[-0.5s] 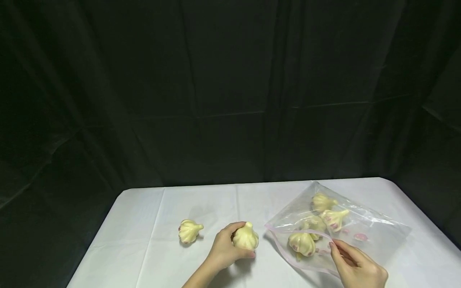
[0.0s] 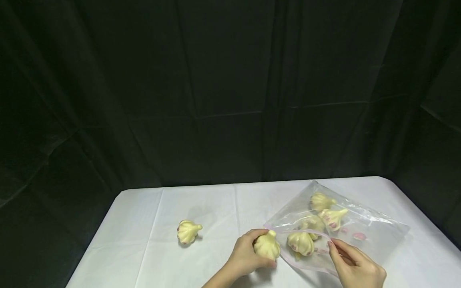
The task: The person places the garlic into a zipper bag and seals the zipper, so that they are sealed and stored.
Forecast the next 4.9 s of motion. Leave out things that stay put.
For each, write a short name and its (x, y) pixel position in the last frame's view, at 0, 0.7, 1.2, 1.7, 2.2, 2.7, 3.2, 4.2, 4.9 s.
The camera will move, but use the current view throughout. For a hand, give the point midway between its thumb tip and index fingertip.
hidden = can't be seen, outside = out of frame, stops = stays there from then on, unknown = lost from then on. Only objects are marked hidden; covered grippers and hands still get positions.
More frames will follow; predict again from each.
garlic bulb: (267, 247) (284, 252) (295, 253) (301, 251) (304, 249) (304, 246) (302, 246) stops
left hand: (279, 242) (296, 248) (306, 249) (312, 247) (315, 245) (316, 242) (313, 243) (311, 243) (298, 246)

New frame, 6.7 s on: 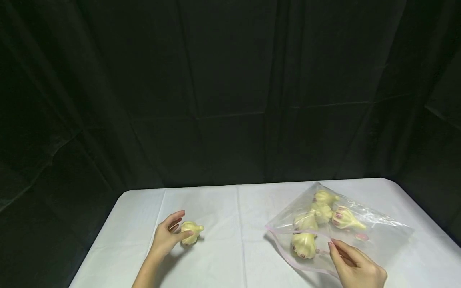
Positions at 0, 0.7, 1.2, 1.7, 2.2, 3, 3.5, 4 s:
garlic bulb: (191, 232) (191, 231) (190, 231) (202, 228) (231, 234) (286, 245) (288, 251) (286, 258)
left hand: (200, 217) (205, 222) (205, 225) (218, 223) (246, 229) (298, 242) (300, 246) (296, 249)

